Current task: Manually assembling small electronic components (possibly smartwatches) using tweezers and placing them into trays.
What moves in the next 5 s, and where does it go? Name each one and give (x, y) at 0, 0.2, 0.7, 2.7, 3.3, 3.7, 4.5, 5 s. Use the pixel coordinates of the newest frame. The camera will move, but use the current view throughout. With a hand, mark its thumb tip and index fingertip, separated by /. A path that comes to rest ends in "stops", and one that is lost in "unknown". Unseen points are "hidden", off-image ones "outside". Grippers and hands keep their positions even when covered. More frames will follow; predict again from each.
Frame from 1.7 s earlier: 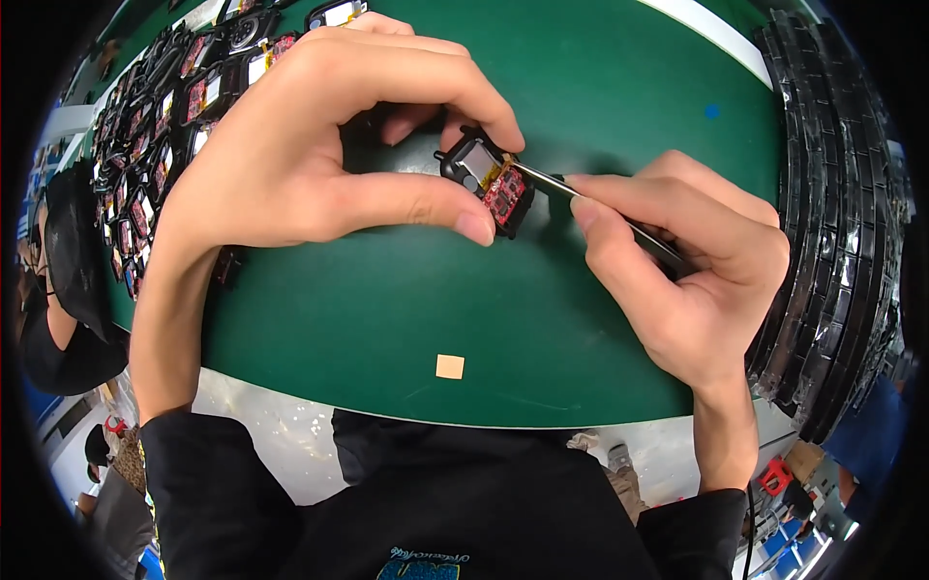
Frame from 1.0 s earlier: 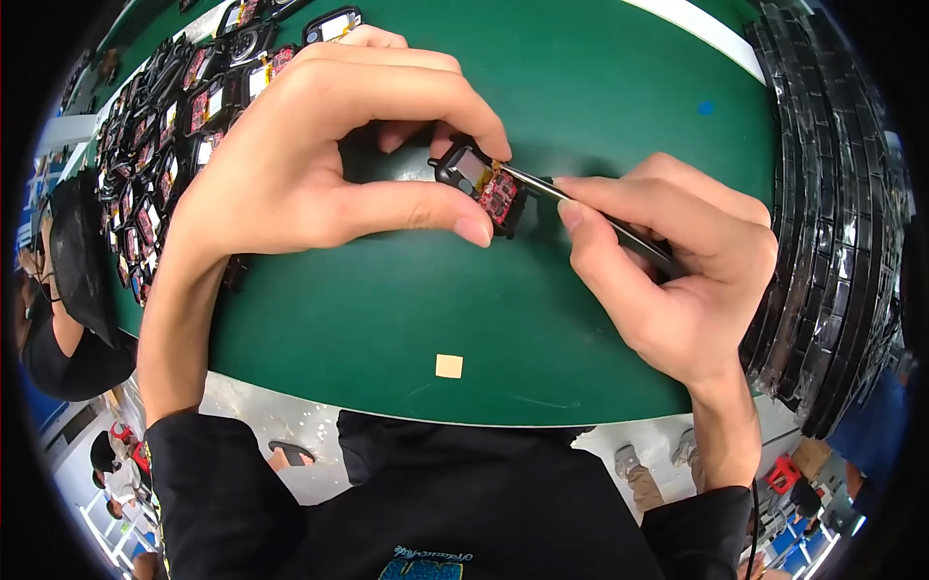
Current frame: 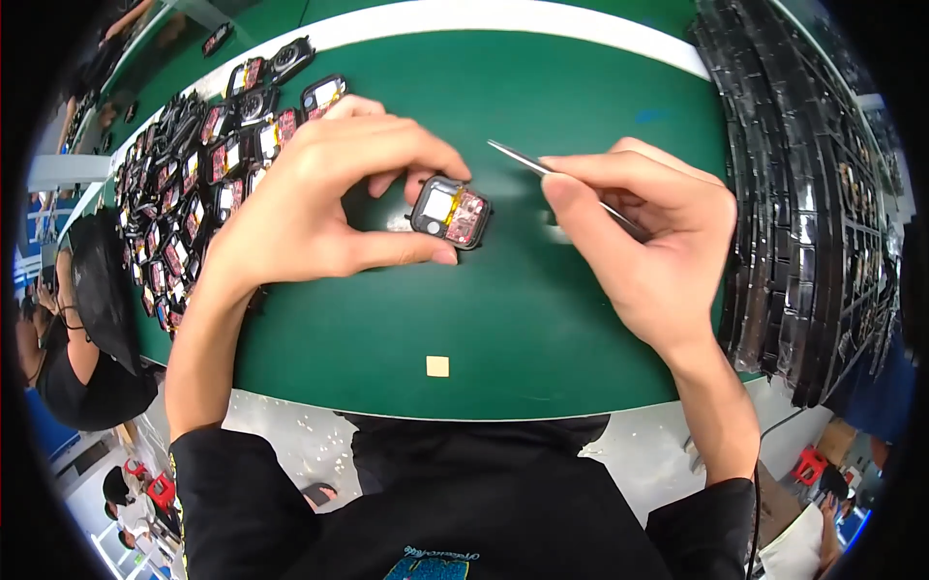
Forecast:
metal tweezers: (566, 187) (566, 177) hidden (559, 158) (542, 220) (536, 218) (528, 218) (528, 227)
open smartwatch case with red circuit board: (450, 213) (455, 212) (864, 330) hidden hidden hidden hidden hidden
open smartwatch case with red circuit board: (216, 39) (216, 39) (216, 39) (392, 214) (431, 216) (439, 209) (433, 216) (433, 222)
left hand: (425, 263)/(452, 182) (433, 250)/(449, 178) (800, 344)/(841, 253) (419, 266)/(452, 173) (430, 252)/(460, 177) (423, 263)/(451, 171) (413, 278)/(435, 180) (414, 281)/(437, 185)
right hand: (553, 188)/(544, 168) (555, 174)/(549, 161) (525, 162)/(536, 128) (571, 174)/(567, 159) (543, 224)/(538, 208) (537, 225)/(523, 202) (531, 228)/(512, 203) (533, 233)/(511, 211)

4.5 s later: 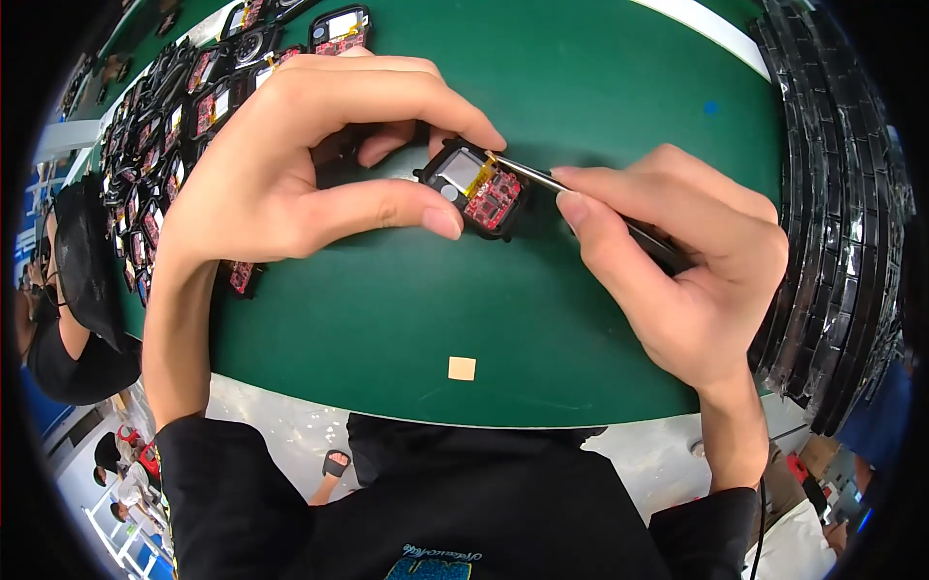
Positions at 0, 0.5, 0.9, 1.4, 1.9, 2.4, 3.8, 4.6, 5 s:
metal tweezers: (584, 200) (582, 211) (582, 216) (626, 179) (599, 138) (578, 136) (632, 123) (599, 199) (604, 191)
open smartwatch case with red circuit board: (475, 187) (472, 196) (473, 199) (482, 191) (865, 133) hidden hidden hidden hidden
open smartwatch case with red circuit board: hidden hidden hidden outside outside outside (475, 170) (483, 178) (487, 166)
left hand: (436, 261)/(471, 141) (437, 265)/(471, 147) (440, 259)/(461, 160) (436, 251)/(470, 147) (770, 132)/(783, 31) unknown
right hand: (584, 211)/(568, 180) (586, 217)/(564, 189) (582, 223)/(567, 197) (621, 172)/(620, 163) (598, 142)/(591, 129) (576, 138)/(568, 122) (632, 126)/(629, 115) (597, 202)/(591, 180) (613, 198)/(599, 175)

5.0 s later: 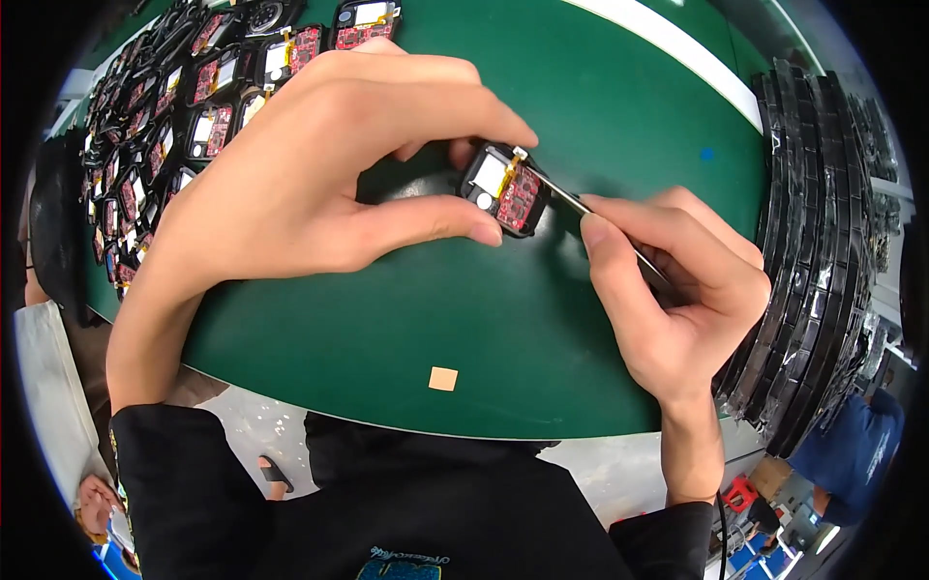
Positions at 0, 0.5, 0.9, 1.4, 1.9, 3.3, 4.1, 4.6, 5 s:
metal tweezers: (595, 220) (590, 219) (587, 220) (584, 230) (575, 232) (582, 173) (594, 189) (632, 175) (619, 183)
open smartwatch case with red circuit board: (505, 188) (502, 183) (496, 184) (484, 197) (484, 202) (875, 197) (862, 148) stops
open smartwatch case with red circuit board: hidden hidden hidden hidden hidden hidden outside outside (466, 148)
left hand: (467, 252)/(517, 152) (462, 229)/(497, 143) (450, 228)/(492, 139) (431, 242)/(493, 151) (443, 241)/(494, 168) (846, 201)/(864, 172) outside outside (445, 201)/(525, 114)
right hand: (602, 227)/(594, 205) (583, 221)/(579, 186) (585, 218)/(579, 186) (580, 233)/(569, 207) (570, 234)/(562, 208) (578, 173)/(573, 151) (586, 190)/(586, 169) (625, 177)/(626, 165) (614, 178)/(617, 162)

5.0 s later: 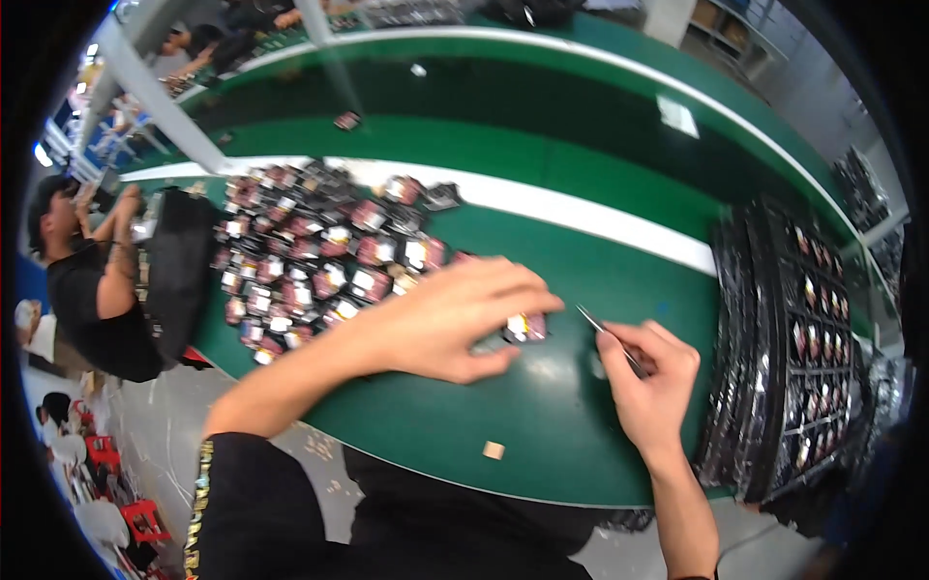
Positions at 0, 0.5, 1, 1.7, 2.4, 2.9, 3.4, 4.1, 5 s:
metal tweezers: (610, 339) (600, 369) (592, 364) (592, 362) (585, 366) (583, 372) (601, 341) stops
open smartwatch case with red circuit board: (525, 326) (552, 340) (543, 342) (541, 342) (535, 347) (538, 351) (537, 351) (804, 306) (800, 285)
open smartwatch case with red circuit board: (347, 120) (347, 120) (347, 120) (347, 120) (347, 120) (347, 120) (347, 120) (347, 120) (453, 139)
left hand: (510, 352)/(554, 305) (523, 371)/(553, 325) (520, 381)/(548, 328) (522, 377)/(543, 326) (507, 380)/(538, 330) (510, 382)/(536, 336) (505, 372)/(531, 328) (779, 300)/(795, 267) (466, 153)/(463, 123)
right hand: (606, 337)/(609, 327) (596, 367)/(599, 354) (586, 366)/(587, 357) (592, 364)/(587, 344) (585, 369)/(580, 354) (581, 371)/(579, 361) (594, 337)/(594, 327) stops

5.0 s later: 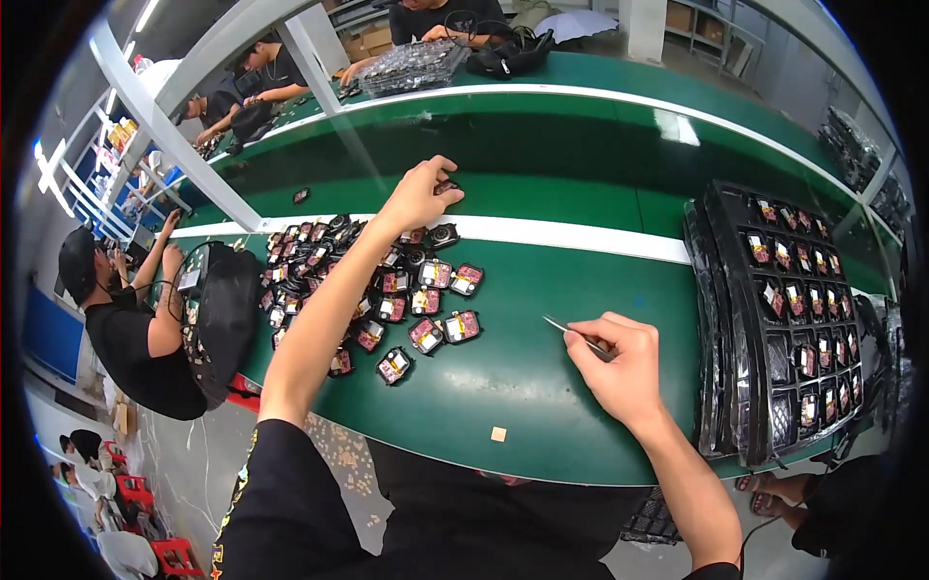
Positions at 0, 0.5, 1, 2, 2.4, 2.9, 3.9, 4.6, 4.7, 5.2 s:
metal tweezers: (579, 338) (594, 326) (589, 334) (577, 354) (578, 351) (578, 353) (572, 353) stops
open smartwatch case with red circuit board: (447, 188) (522, 330) (527, 332) (531, 343) (532, 340) (533, 341) (526, 343) stops
left hand: (460, 199)/(454, 173) (516, 369)/(538, 296) (507, 349)/(528, 314) (509, 365)/(534, 326) (511, 364)/(535, 325) (508, 361)/(532, 327) (503, 360)/(528, 329) (504, 358)/(525, 332) stops
right hand: (573, 336)/(573, 325) (590, 326)/(591, 320) (590, 336)/(587, 328) (577, 354)/(572, 343) (575, 352)/(569, 334) (578, 353)/(570, 336) (572, 356)/(563, 343) (570, 360)/(562, 347) (571, 362)/(563, 349) (566, 360)/(566, 359)

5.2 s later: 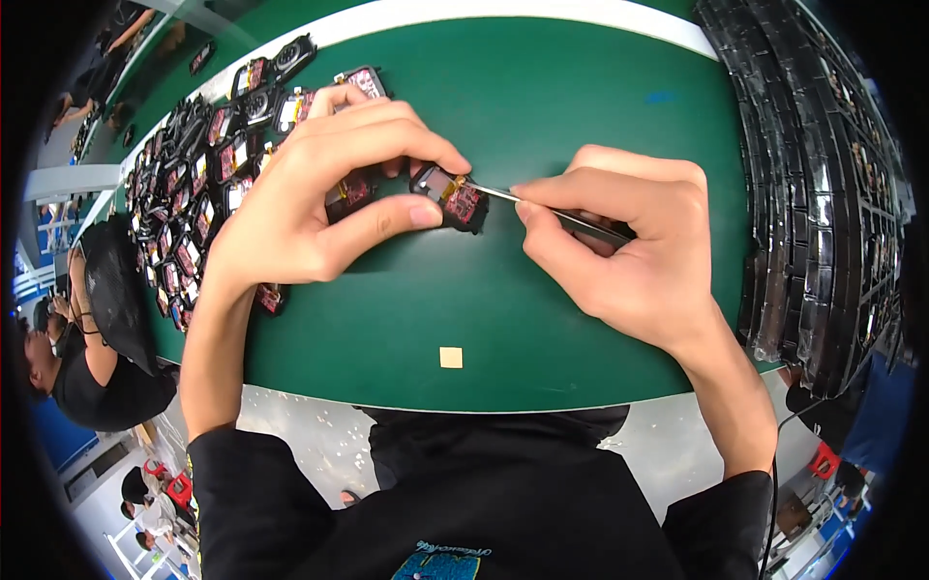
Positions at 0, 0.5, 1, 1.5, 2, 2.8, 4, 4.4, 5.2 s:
metal tweezers: (546, 210) (558, 148) (542, 142) (559, 158) (550, 170) (587, 160) (575, 242) (565, 240) hidden
open smartwatch case with red circuit board: (451, 196) (431, 177) hidden (783, 10) (783, 10) hidden hidden hidden hidden
open smartwatch case with red circuit board: (202, 57) (202, 57) (202, 57) (202, 57) (248, 90) (433, 234) (467, 231) (462, 235) (462, 245)
left hand: (418, 230)/(445, 170) (425, 221)/(430, 144) unknown
right hand: (539, 209)/(540, 209) (549, 142)/(542, 127) (535, 147)/(528, 129) (547, 157)/(543, 139) (537, 169)/(530, 148) (582, 163)/(575, 152) (576, 243)/(561, 216) (572, 238)/(551, 213) unknown

